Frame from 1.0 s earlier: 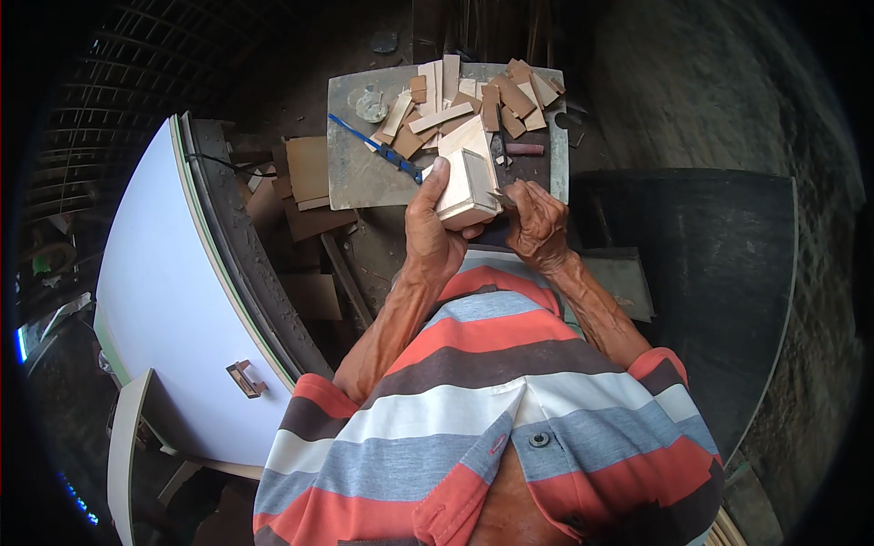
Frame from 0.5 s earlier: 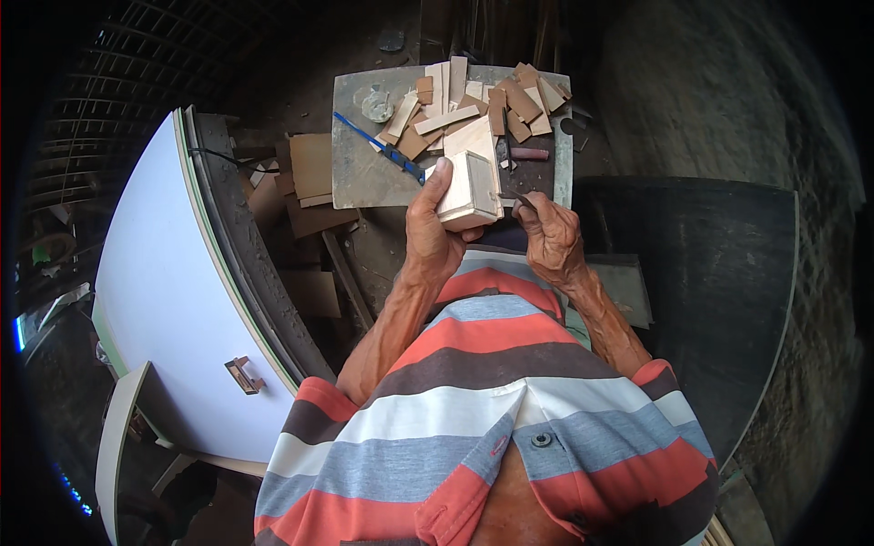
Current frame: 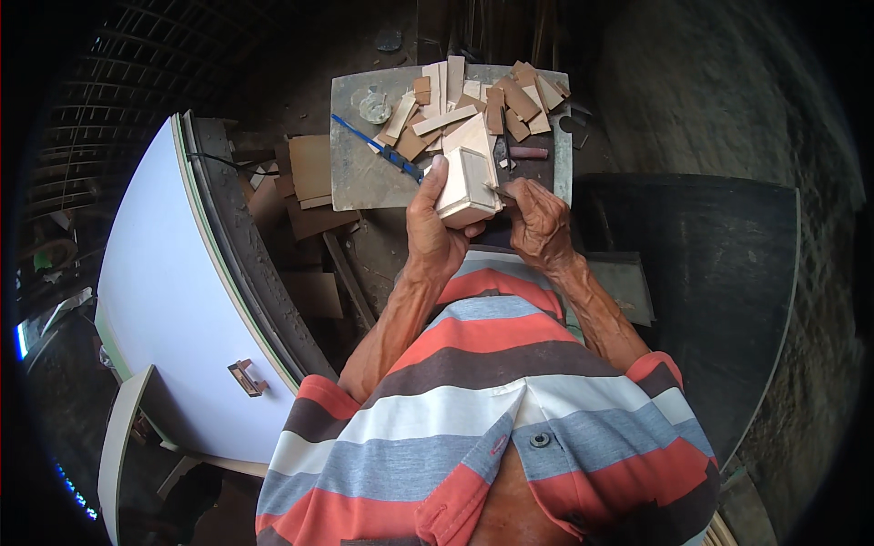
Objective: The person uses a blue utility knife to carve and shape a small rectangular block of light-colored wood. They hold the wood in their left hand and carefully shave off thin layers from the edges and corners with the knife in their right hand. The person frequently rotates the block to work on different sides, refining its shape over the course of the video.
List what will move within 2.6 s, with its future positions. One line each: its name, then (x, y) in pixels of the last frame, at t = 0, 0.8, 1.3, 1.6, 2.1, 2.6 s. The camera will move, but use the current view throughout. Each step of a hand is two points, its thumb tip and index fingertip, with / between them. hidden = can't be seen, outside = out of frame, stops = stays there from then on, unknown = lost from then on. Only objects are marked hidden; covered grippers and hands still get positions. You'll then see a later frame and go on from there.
light-colored wooden block: (467, 187) (508, 215) (481, 210) (478, 217) (481, 225) (493, 232)
carving knife with dark metal blade: (504, 197) (552, 159) (527, 164) (511, 175) (517, 176) (517, 182)
left hand: (429, 160)/(467, 159) (488, 214)/(486, 212) (463, 167)/(460, 154) (467, 166)/(473, 165) (467, 173)/(481, 174) (484, 180)/(489, 184)
right hand: (512, 199)/(511, 193) (531, 193)/(520, 178) (515, 196)/(513, 192) (522, 186)/(521, 167) (535, 185)/(530, 173) (540, 194)/(536, 177)

